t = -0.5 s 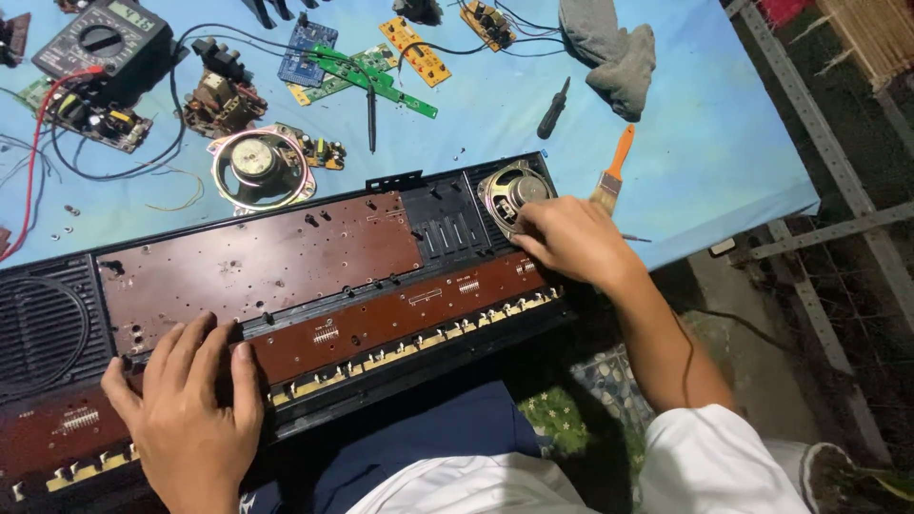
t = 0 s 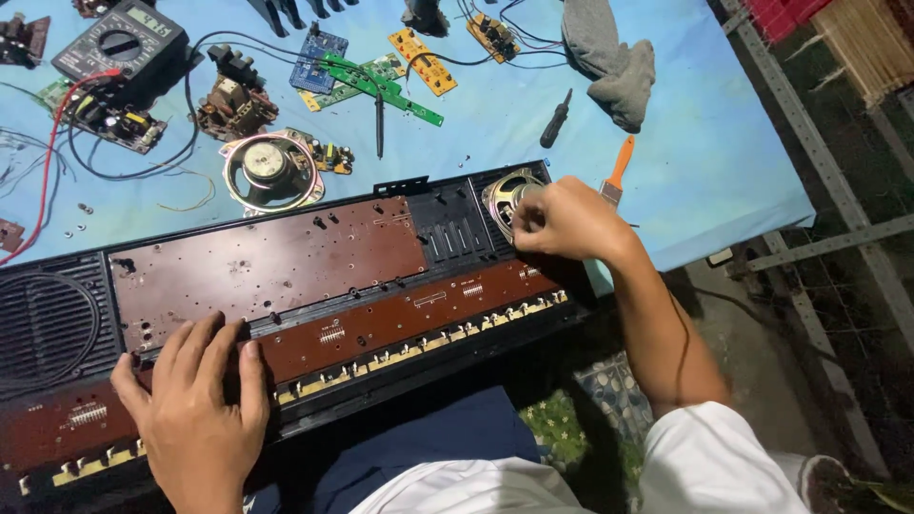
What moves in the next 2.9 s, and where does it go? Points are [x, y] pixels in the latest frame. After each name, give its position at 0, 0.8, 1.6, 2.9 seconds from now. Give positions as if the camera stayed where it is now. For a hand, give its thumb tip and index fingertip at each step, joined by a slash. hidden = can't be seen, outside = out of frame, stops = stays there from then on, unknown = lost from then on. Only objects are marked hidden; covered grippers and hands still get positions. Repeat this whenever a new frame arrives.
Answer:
right hand: [525, 233]/[522, 227] [522, 108]/[511, 93] [623, 142]/[611, 134] [626, 142]/[614, 132]

